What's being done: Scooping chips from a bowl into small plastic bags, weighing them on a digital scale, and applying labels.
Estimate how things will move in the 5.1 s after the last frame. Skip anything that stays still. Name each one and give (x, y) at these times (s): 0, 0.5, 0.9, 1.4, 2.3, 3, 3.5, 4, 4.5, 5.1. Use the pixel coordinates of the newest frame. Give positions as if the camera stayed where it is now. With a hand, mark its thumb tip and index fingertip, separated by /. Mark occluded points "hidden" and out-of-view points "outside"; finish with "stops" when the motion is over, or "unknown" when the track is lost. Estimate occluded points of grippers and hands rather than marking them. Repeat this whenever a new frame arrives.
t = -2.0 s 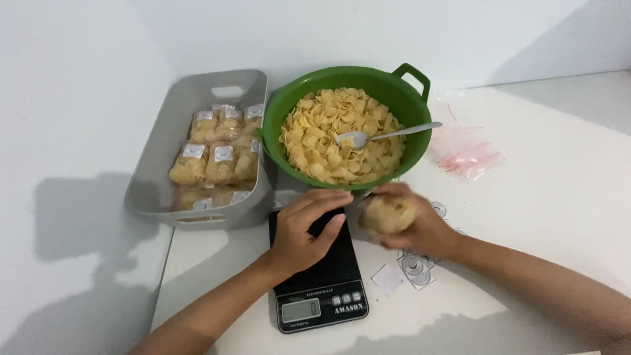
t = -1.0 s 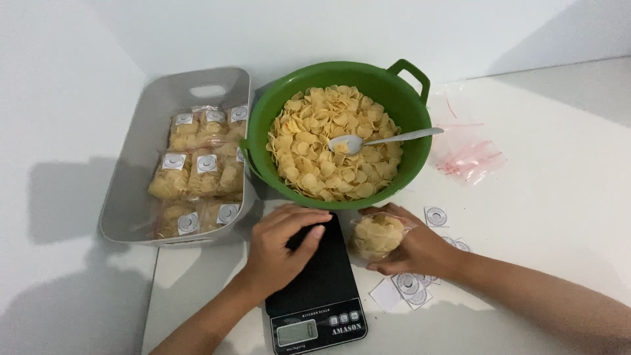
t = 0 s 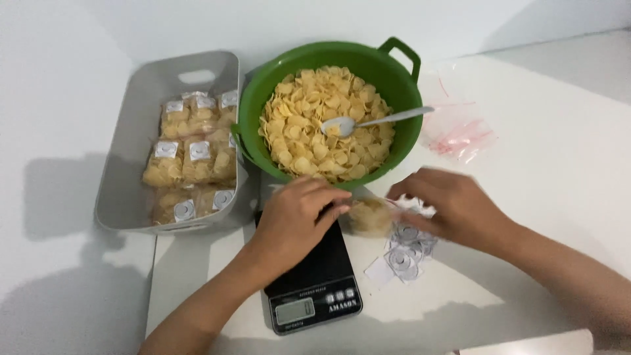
small clear zip bag of chips: (370, 216) (369, 209) (368, 234) (372, 224) (381, 219) (377, 213) (375, 221) (382, 217) (382, 222) (373, 221)
left hand: (344, 207)/(347, 195) (335, 202)/(337, 201) (334, 222)/(333, 220) (341, 213)/(341, 210) (169, 203)/(162, 177) (97, 183)/(100, 161) (110, 174)/(109, 154) stops
right hand: (395, 212)/(393, 198) (394, 196)/(396, 195) (393, 216)/(393, 217) (373, 252)/(370, 187) (370, 246)/(381, 186) (372, 236)/(373, 195) (372, 257)/(363, 200) (378, 240)/(376, 194) (377, 237)/(378, 203) (380, 245)/(372, 200)

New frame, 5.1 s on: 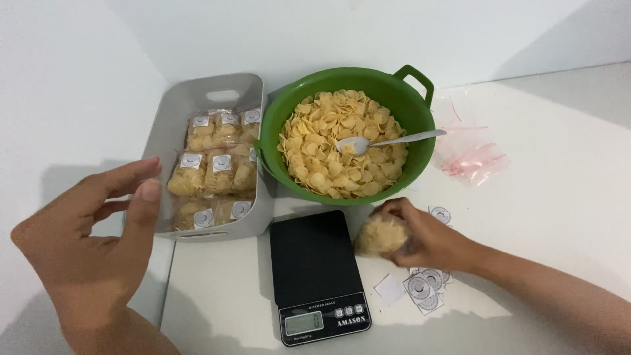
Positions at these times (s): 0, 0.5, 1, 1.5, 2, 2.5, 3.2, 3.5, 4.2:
small clear zip bag of chips: (382, 237) (391, 236) (392, 236) (390, 242) (363, 235) (360, 240) (347, 221) (348, 228) (340, 218)
square paper label with round logo: hidden hidden hidden hidden hidden (426, 233) (375, 201) (371, 214) (377, 206)
left hand: (146, 176)/(146, 160) (142, 176)/(141, 161) (154, 177)/(154, 160) (383, 290)/(356, 194) (384, 262)/(366, 195) (386, 260)/(370, 221) (377, 236)/(358, 195) (376, 248)/(354, 198) (371, 236)/(353, 197)
right hand: (388, 261)/(382, 216) (388, 258)/(385, 215) (395, 255)/(394, 218) (392, 257)/(386, 219) (428, 226)/(423, 217) (434, 229)/(436, 230) (391, 194)/(378, 182) (374, 207)/(365, 194) (392, 215)/(385, 202)

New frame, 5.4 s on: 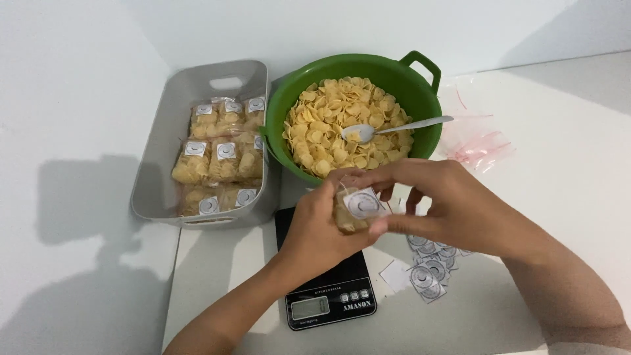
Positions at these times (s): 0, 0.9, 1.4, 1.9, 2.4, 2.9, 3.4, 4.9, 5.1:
small clear zip bag of chips: (355, 208) (355, 205) (363, 205) (373, 218) (384, 221) (393, 227) (397, 228) (411, 225) (407, 228)
square paper label with round logo: (363, 204) (362, 209) (361, 226) (377, 234) (383, 233) (391, 239) (397, 242) (408, 237) (402, 242)
left hand: (382, 230)/(356, 174) (383, 230)/(357, 154) (386, 239)/(363, 157) (393, 244)/(387, 174) (370, 209)/(375, 200) (378, 211)/(379, 206) (364, 207)/(367, 198) (403, 203)/(406, 173) (399, 206)/(400, 175)
right hand: (373, 230)/(350, 185) (373, 206)/(368, 177) (371, 221)/(364, 211) (388, 223)/(368, 199) (410, 225)/(388, 186) (394, 250)/(398, 177) (382, 253)/(382, 204) (393, 246)/(399, 207) (390, 251)/(395, 210)

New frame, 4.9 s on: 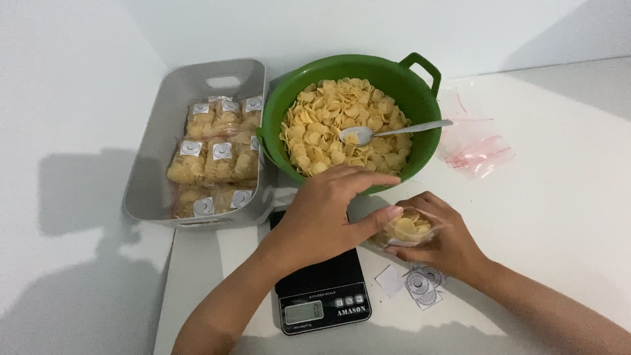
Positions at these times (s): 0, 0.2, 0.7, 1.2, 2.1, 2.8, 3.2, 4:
small clear zip bag of chips: (406, 230) (401, 233) (399, 233) (403, 234) (392, 234) (397, 237) (392, 242) (399, 238)
square paper label with round logo: (402, 243) (396, 247) (396, 245) (395, 242) (391, 248) (390, 254) (391, 252) (387, 247)
left hand: (395, 211)/(399, 179) (391, 213)/(393, 182) (404, 250)/(403, 211) (399, 219)/(397, 222) (389, 215)/(384, 174) (397, 242)/(394, 203) (392, 232)/(391, 225) (390, 222)/(391, 219)
right hand: (387, 251)/(394, 212) (384, 256)/(390, 215) (387, 259)/(389, 215) (390, 257)/(388, 215) (388, 258)/(384, 215) (393, 258)/(390, 203) (416, 231)/(413, 226) (387, 267)/(388, 205)

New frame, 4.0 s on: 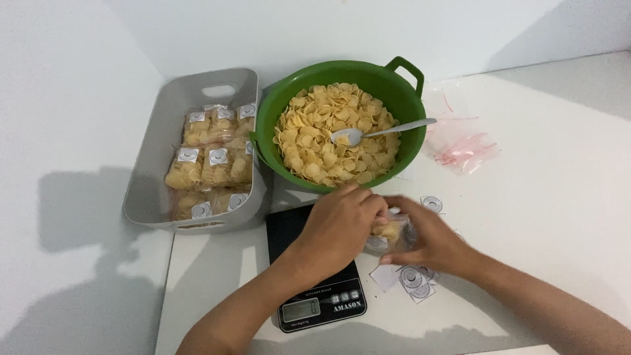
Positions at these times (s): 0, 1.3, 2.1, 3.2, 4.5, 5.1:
small clear zip bag of chips: (388, 234) (387, 237) (379, 233) stops
left hand: (378, 218)/(379, 215) (378, 223)/(374, 223) (376, 214)/(373, 212) (373, 228)/(382, 197) (376, 224)/(377, 219) (376, 221)/(377, 220)
right hand: (378, 262)/(378, 203) (408, 228)/(414, 227) (397, 222)/(397, 213) (385, 242)/(378, 225) (400, 216)/(400, 218) (400, 220)/(396, 219)

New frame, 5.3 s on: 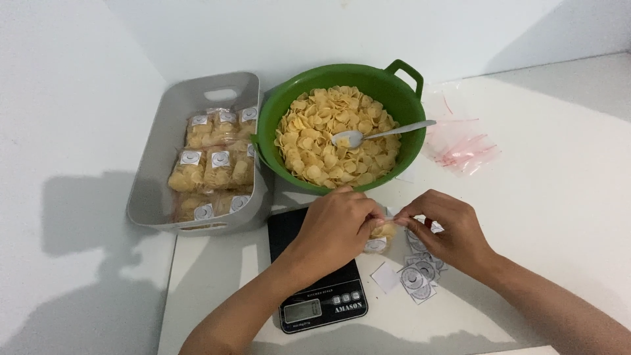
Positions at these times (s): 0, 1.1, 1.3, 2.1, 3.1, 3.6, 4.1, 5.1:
small clear zip bag of chips: (381, 235) (385, 236) (384, 236) (383, 233) (380, 233) (418, 222) (195, 165) (159, 200)
square paper label with round logo: (376, 244) (379, 247) (379, 246) (377, 245) (382, 242) (421, 232) (192, 157) hidden
left hand: (376, 222)/(376, 221) (385, 223)/(378, 227) (379, 228)/(373, 228) (373, 221)/(365, 222) (358, 214)/(351, 220) (313, 233)/(288, 246) (215, 306)/(214, 322) (215, 310)/(212, 327)
right hand: (401, 217)/(399, 219) (402, 222)/(400, 224) (402, 220)/(402, 225) (400, 227)/(401, 221) (401, 220)/(408, 217) (433, 201)/(434, 195) (200, 113)/(211, 122) (180, 205)/(160, 212)

